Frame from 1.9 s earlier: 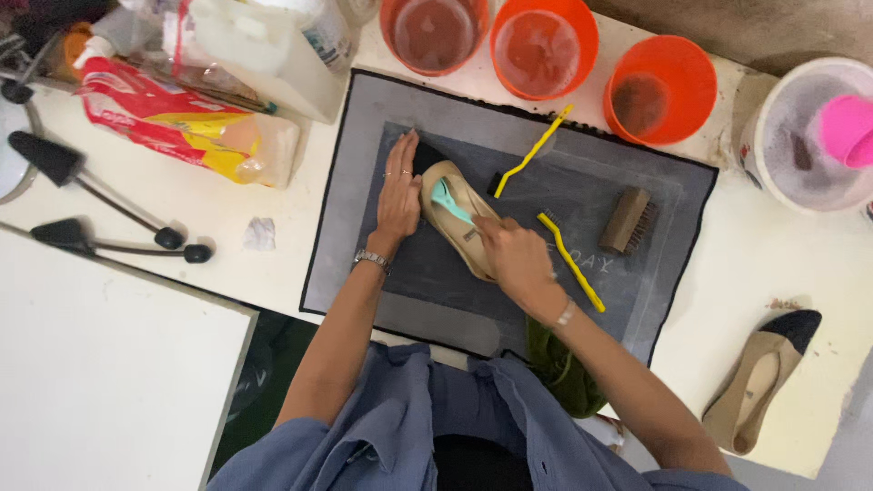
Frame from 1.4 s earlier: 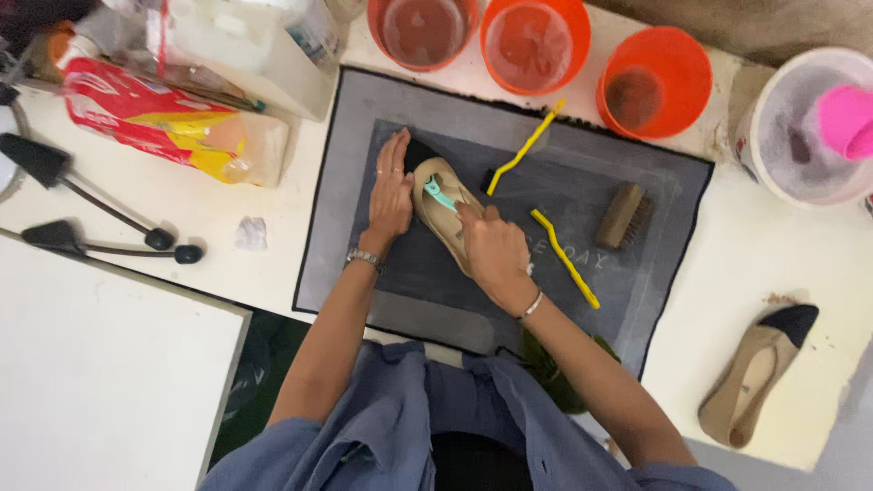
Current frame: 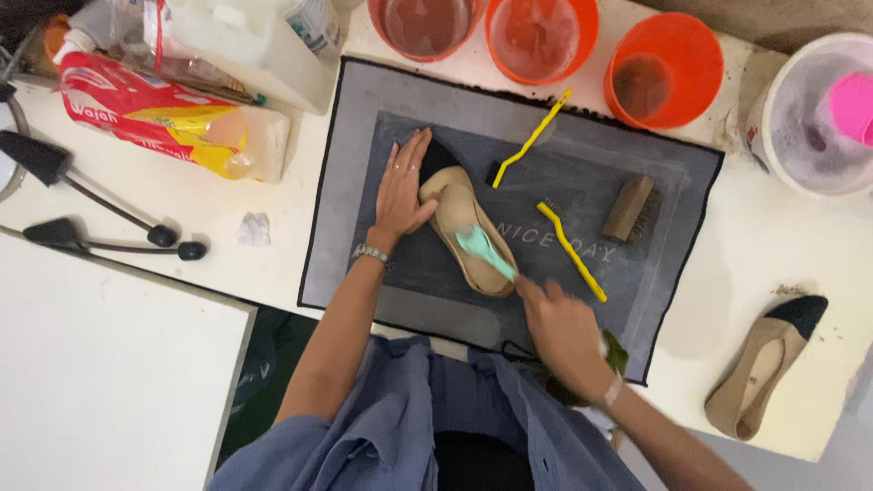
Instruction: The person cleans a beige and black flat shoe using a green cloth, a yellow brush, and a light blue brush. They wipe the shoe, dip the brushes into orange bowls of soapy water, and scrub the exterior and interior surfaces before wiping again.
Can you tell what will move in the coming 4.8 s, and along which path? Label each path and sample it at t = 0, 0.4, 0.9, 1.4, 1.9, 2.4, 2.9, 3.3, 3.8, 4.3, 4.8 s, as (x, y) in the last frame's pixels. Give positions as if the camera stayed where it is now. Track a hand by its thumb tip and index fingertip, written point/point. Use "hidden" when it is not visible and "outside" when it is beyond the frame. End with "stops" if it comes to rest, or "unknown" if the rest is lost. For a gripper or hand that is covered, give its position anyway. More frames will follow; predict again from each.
beige flat shoe with black toe: (462, 220) (465, 223) (465, 223) (461, 223) (459, 226) (460, 228) (444, 179) (481, 204) stops
light blue brush: (507, 271) (513, 286) (523, 290) (494, 259) (475, 266) (494, 270) (506, 183) (501, 255) (507, 215) (497, 253) (501, 227)
left hand: (448, 207)/(432, 142) (440, 210)/(433, 141) (440, 209)/(434, 140) (433, 194)/(430, 142) (431, 189)/(431, 142) (443, 192)/(432, 143) (414, 200)/(366, 190) (471, 270)/(446, 278) (492, 281)/(476, 248) stops
right hand: (522, 303)/(517, 287) (530, 307)/(526, 297) (538, 309)/(539, 303) (506, 279)/(502, 266) (497, 293)/(488, 278) (514, 302)/(506, 282) (521, 217)/(513, 207) (518, 285)/(511, 253) (512, 266)/(511, 230) (494, 289)/(497, 266) (506, 274)/(506, 246)

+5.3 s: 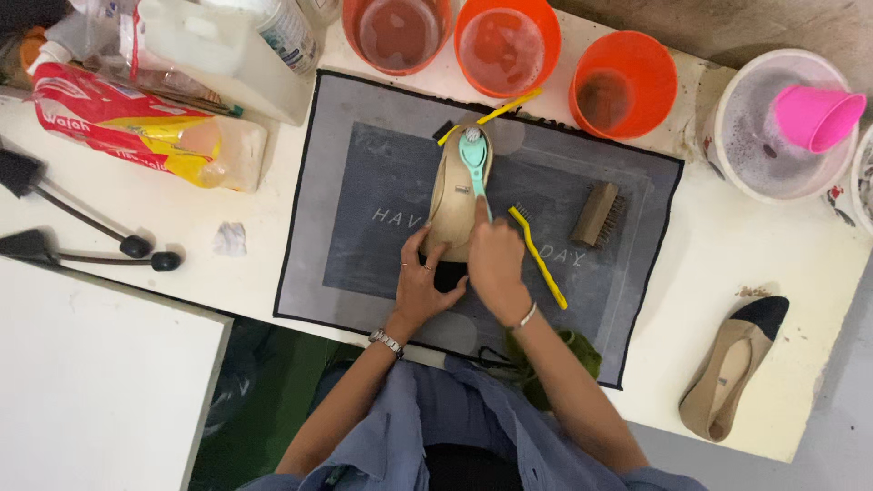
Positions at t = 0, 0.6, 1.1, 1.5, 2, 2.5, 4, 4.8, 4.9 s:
light blue brush: (480, 191) (465, 252) (476, 187) (480, 188) (478, 216) (463, 234) (476, 234) (482, 181) (487, 200)
right hand: (480, 242)/(481, 214) (464, 287)/(464, 272) (478, 239)/(481, 222) (482, 233)/(482, 208) (473, 261)/(479, 232) (467, 276)/(467, 246) (476, 274)/(479, 242) (487, 226)/(486, 208) (486, 241)/(487, 220)

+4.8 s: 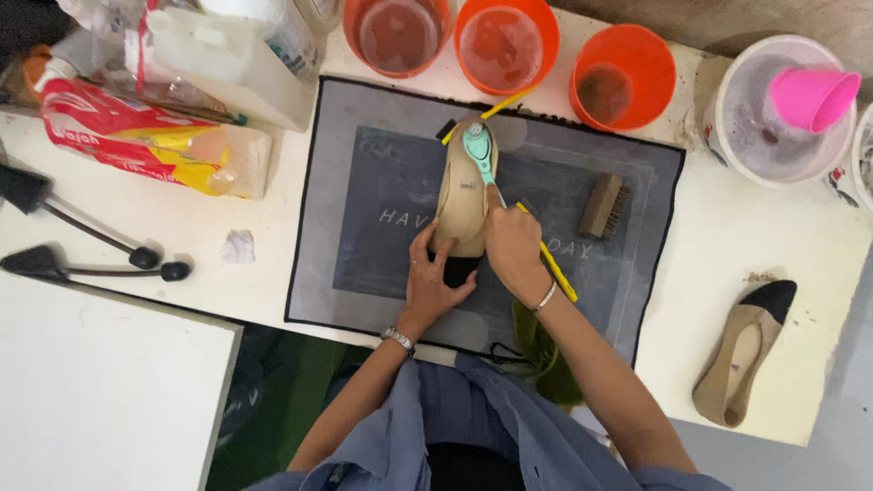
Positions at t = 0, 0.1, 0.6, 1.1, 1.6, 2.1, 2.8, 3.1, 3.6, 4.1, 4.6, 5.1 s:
beige flat shoe with black toe: (467, 199) (470, 203) (467, 202) (464, 200) (465, 201) (466, 201) (466, 198) (466, 197) (467, 202) (441, 211) (431, 215) (422, 209)
light blue brush: (488, 181) (494, 199) (479, 204) (476, 213) (475, 233) (481, 246) (485, 178) (473, 227) (478, 198) (519, 251) (490, 282) (439, 253)
left hand: (474, 280)/(458, 249) (474, 280)/(458, 248) (477, 280)/(461, 248) (475, 279)/(459, 247) (476, 282)/(460, 247) (476, 279)/(461, 246) (476, 279)/(460, 246) (477, 279)/(461, 247) (477, 279)/(461, 246) (377, 247)/(407, 227) (395, 161)/(407, 163) (380, 164)/(386, 133)
right hand: (495, 225)/(494, 208) (495, 240)/(496, 219) (485, 244)/(480, 218) (484, 254)/(482, 237) (478, 268)/(478, 246) (483, 277)/(485, 249) (495, 222)/(490, 200) (481, 269)/(479, 245) (481, 246)/(484, 228) (537, 268)/(521, 257) (505, 305)/(494, 292) (453, 275)/(449, 267)

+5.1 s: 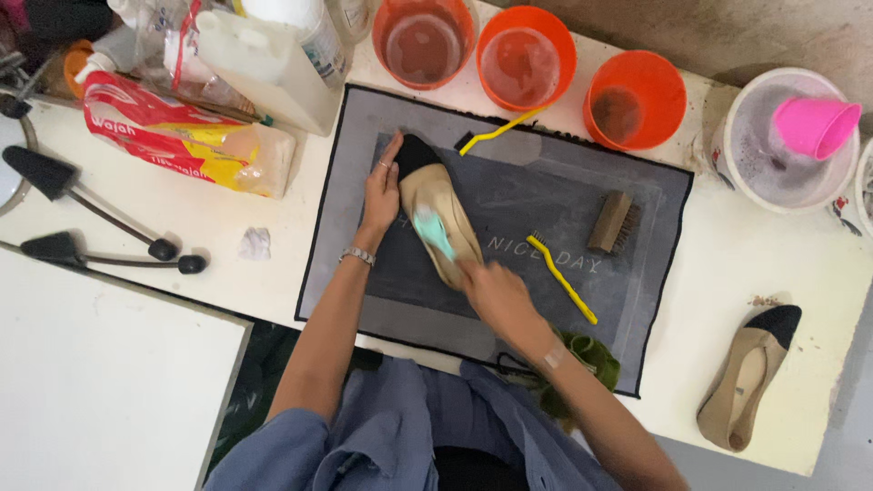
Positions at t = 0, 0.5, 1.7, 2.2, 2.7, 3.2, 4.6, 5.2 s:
beige flat shoe with black toe: (435, 211) (438, 214) (450, 208) (450, 210) (447, 216) (448, 204) (466, 208) (459, 189)
light blue brush: (450, 255) (445, 250) (464, 241) (470, 276) (535, 276) (659, 282) (664, 294) (664, 294)
green cloth: (581, 368) (581, 368) (581, 368) (581, 368) (581, 368) (581, 368) (499, 232) (486, 222)
left hand: (396, 165)/(405, 136) (400, 169)/(408, 138) (480, 278)/(435, 237) (481, 282)/(429, 238) (470, 286)/(419, 239) (432, 211)/(413, 195) (423, 197)/(464, 190) (421, 169)/(458, 164)
right hand: (463, 277)/(459, 269) (454, 276)/(452, 262) (467, 277)/(468, 269) (480, 310)/(479, 284) (552, 305)/(542, 287) (610, 342)/(640, 344) (443, 269)/(465, 221) (449, 268)/(444, 239)

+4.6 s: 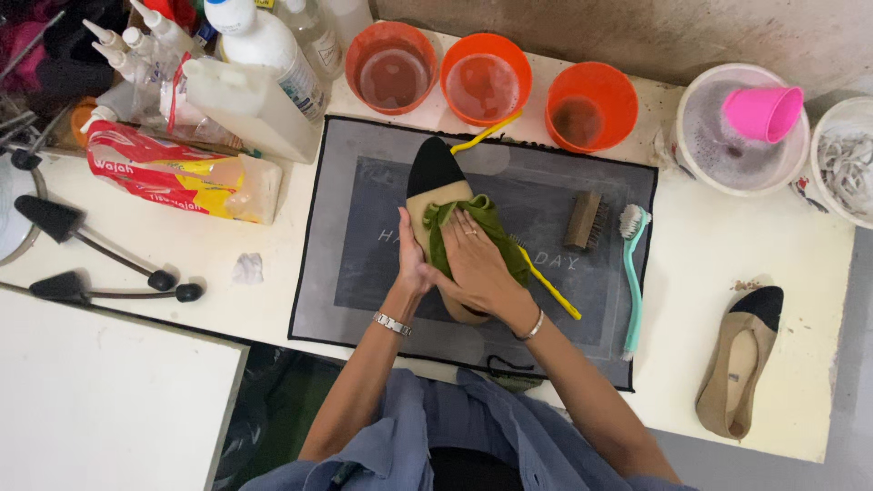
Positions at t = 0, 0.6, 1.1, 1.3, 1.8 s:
beige flat shoe with black toe: (443, 218) (433, 199) (438, 191) (446, 192) (437, 196)
green cloth: (472, 235) (458, 225) (471, 253) (485, 253) (484, 262)
left hand: (401, 210)/(441, 202) (395, 183)/(432, 177) (395, 177)/(431, 174) (402, 178)/(442, 173) (413, 198)/(425, 173)
right hand: (423, 273)/(441, 228) (427, 270)/(421, 245) (436, 313)/(448, 285) (443, 309)/(456, 286) (427, 293)/(420, 239)

